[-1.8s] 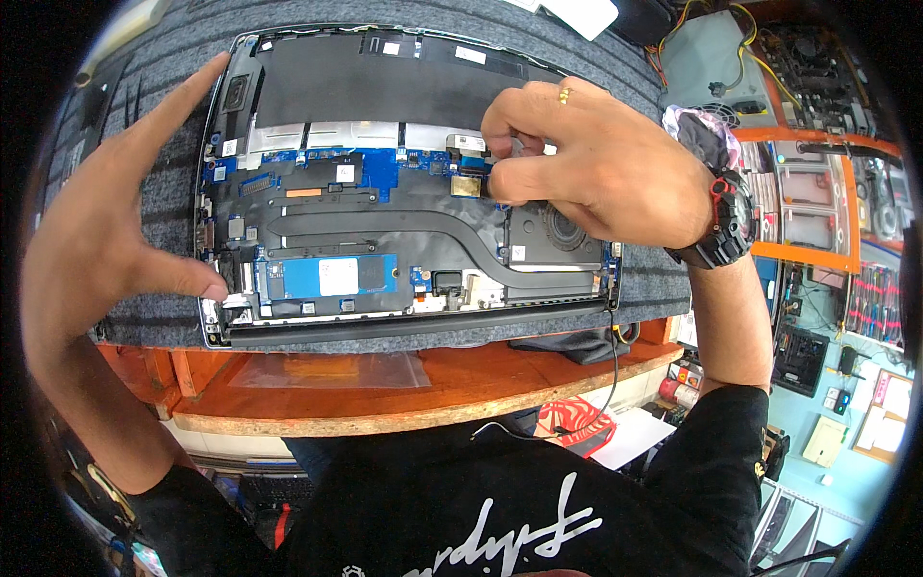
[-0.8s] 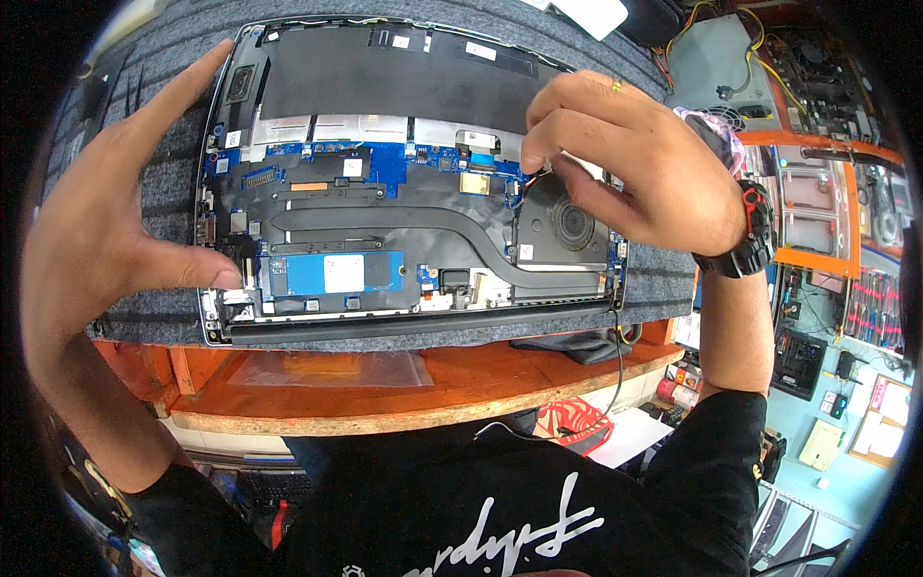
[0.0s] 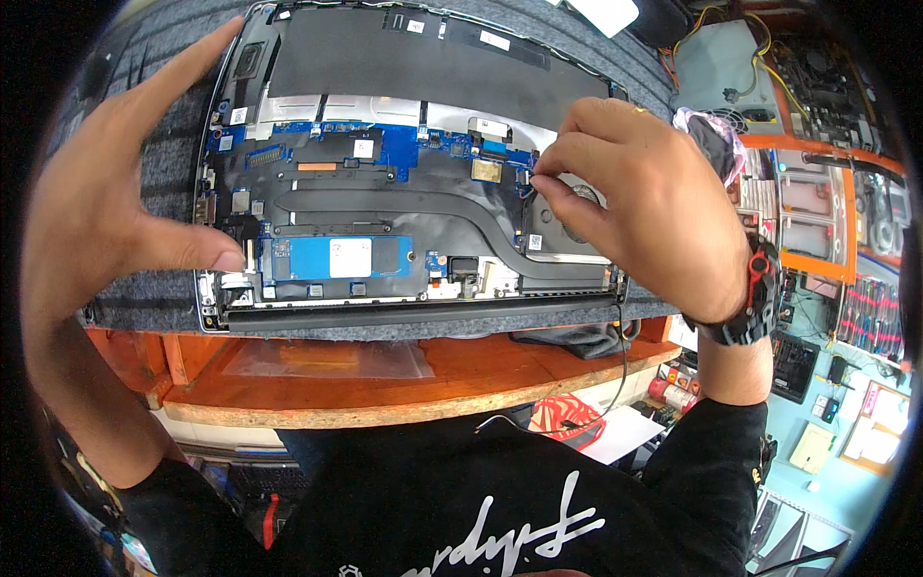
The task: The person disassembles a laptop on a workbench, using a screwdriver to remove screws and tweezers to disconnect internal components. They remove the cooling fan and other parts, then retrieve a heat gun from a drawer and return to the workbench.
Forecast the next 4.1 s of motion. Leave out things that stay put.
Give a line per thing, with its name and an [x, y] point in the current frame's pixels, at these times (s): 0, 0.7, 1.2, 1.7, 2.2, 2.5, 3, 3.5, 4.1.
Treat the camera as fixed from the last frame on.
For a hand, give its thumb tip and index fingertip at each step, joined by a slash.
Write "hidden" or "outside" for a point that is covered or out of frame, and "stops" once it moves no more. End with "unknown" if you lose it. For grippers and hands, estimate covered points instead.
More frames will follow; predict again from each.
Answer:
thin red-and-white cable with white connector: [539, 176] [552, 162] [535, 174] [561, 162] [550, 168] [544, 172] [535, 177] [546, 165] [550, 164]
right hand: [559, 180]/[566, 166] [556, 166]/[550, 148] [556, 180]/[555, 161] [581, 140]/[575, 124] [548, 192]/[551, 168] stops

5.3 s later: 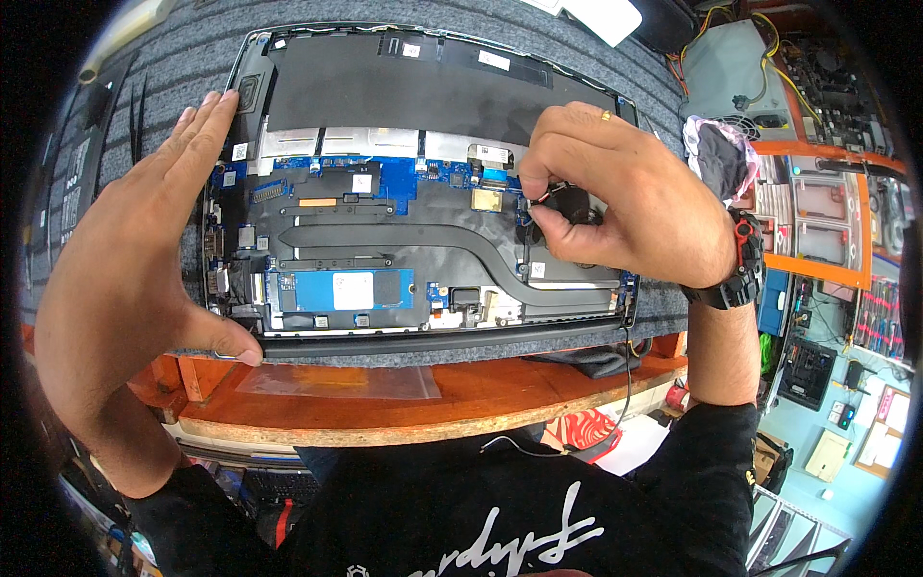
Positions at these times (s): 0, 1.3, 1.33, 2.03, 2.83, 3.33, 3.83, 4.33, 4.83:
black tweezers: [137, 123] [137, 123] [137, 123] [156, 112] [171, 105] [588, 273] [656, 165] [654, 184] [650, 190]
thin red-and-white cable with white connector: [554, 190] [558, 192] [560, 191] hidden hidden hidden [574, 202] hidden hidden
left hand: [215, 367]/[218, 105] [217, 364]/[219, 106] [215, 364]/[219, 104] [206, 222]/[206, 61] [171, 131]/[149, 140] [441, 220]/[576, 92] [255, 46]/[261, 19] [173, 99]/[185, 44] [209, 253]/[211, 65]
right hand: [550, 211]/[555, 186] [552, 213]/[555, 188] [553, 214]/[556, 189] [683, 210]/[694, 192] [715, 192]/[723, 174] [533, 245]/[556, 161] [607, 185]/[590, 152] [587, 206]/[580, 173] [578, 209]/[572, 185]

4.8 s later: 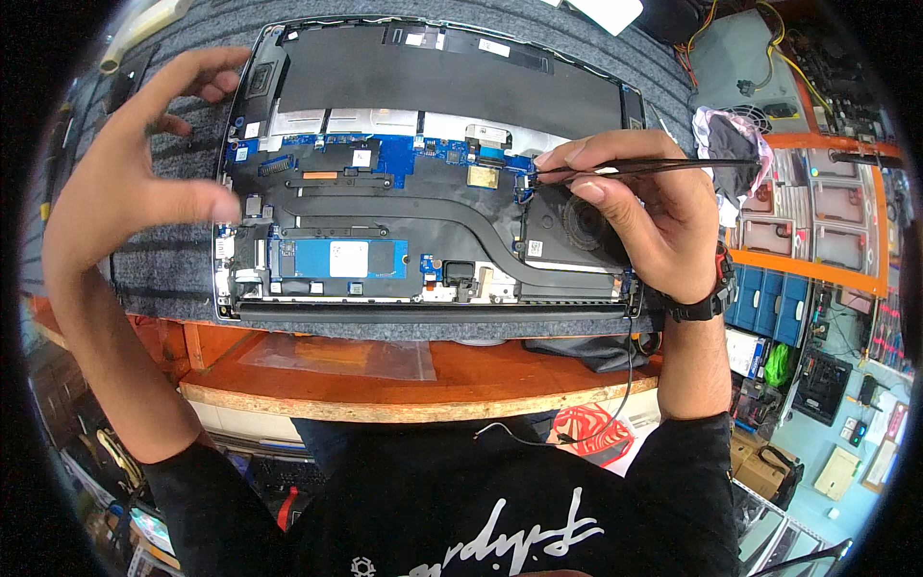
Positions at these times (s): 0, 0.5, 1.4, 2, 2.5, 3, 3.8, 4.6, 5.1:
left hand: [221, 224]/[231, 55] [260, 352]/[238, 116] [285, 333]/[239, 120] stops
right hand: [574, 189]/[569, 166] [572, 197]/[570, 176] [568, 192]/[565, 179] [572, 185]/[569, 174] [576, 186]/[571, 186] [575, 182]/[577, 177] [566, 191]/[568, 165] [580, 182]/[577, 163] [579, 183]/[585, 161]

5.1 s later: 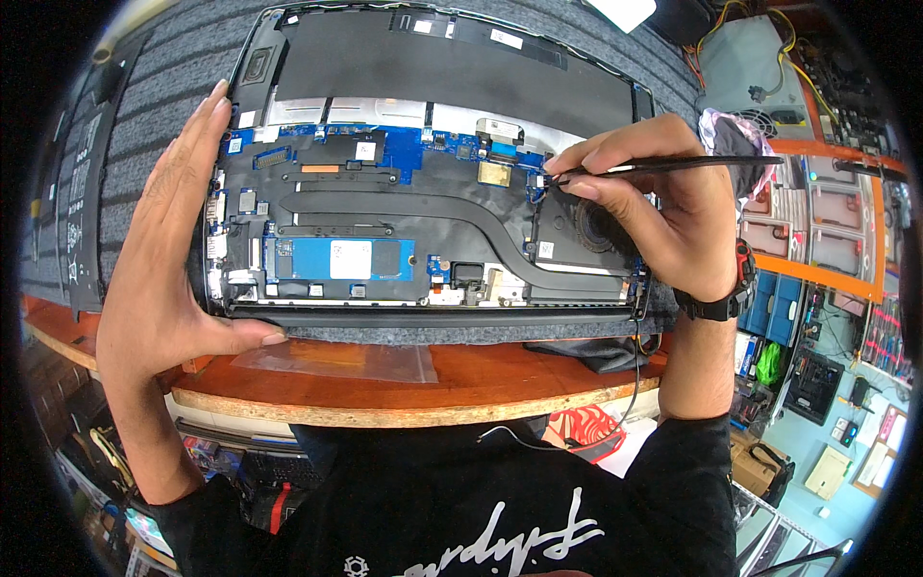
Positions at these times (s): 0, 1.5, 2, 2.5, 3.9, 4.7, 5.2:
black tweezers: [662, 164] [223, 7] [124, 132] stops
thin red-and-white cable with white connector: hidden hidden [605, 170] [605, 170] [571, 164] stops
right hand: [589, 182]/[597, 160] [232, 142]/[300, 70] [695, 118]/[685, 112] [718, 140]/[719, 129] [607, 209]/[598, 178] [628, 198]/[607, 176] [631, 203]/[602, 187]

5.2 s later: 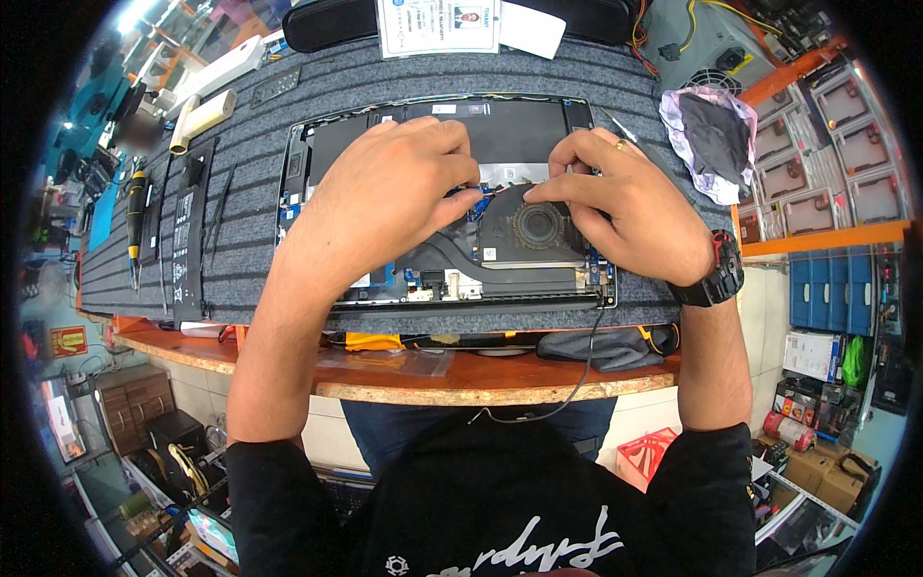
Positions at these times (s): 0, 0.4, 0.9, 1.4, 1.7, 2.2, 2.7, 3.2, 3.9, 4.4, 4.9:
thin red-and-white cable with white connector: [508, 186] [509, 185] [509, 184] [510, 184] [511, 183] [522, 182] [523, 175] [545, 183] [545, 175] [561, 171] [572, 160]
left hand: [467, 198]/[463, 180] [464, 202]/[464, 184] [462, 182]/[466, 163] [464, 174]/[472, 152] [467, 188]/[475, 166] [490, 190]/[501, 170] [486, 171]/[489, 156] [505, 169]/[508, 155] [521, 166]/[522, 152] [546, 162]/[542, 146] [561, 143]/[562, 129]
right hand: [578, 203]/[544, 197] [577, 202]/[543, 197] [579, 205]/[545, 199] [582, 206]/[545, 199] [582, 206]/[544, 199] [582, 205]/[545, 199] [581, 205]/[545, 199] [619, 176]/[597, 163] [606, 212]/[582, 205] [623, 206]/[590, 198] [648, 169]/[622, 161]

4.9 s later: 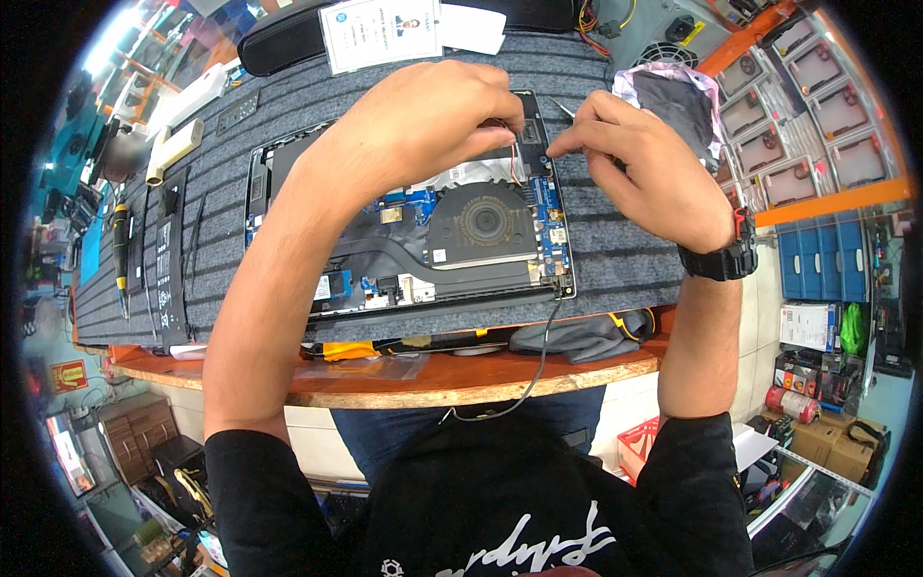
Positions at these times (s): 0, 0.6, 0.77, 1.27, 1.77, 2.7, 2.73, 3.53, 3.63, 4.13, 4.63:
black tweezers: [195, 239] [195, 239] [195, 239] [195, 239] [195, 239] [195, 239] [195, 237] [443, 118] [461, 122] [492, 133] [501, 131]
thin red-and-white cable with white connector: [516, 153] [550, 158] [524, 151] [497, 165] [476, 142] stops
left hand: [504, 137]/[504, 124] [537, 171]/[530, 149] [533, 146]/[520, 134] [465, 150]/[468, 127] [304, 182]/[307, 155] [186, 268]/[178, 261] [188, 264]/[179, 258] [371, 209]/[366, 193] [377, 215]/[373, 190] [230, 155]/[242, 152] [237, 155]/[242, 151]
right hand: [597, 152]/[569, 147] [596, 131]/[584, 115] [591, 119]/[582, 97] [612, 153]/[611, 115] [614, 135]/[618, 108] [558, 140]/[545, 122] [553, 139]/[539, 122] [393, 186]/[381, 149] [402, 175]/[395, 152] [450, 119]/[441, 125] [447, 170]/[435, 153]

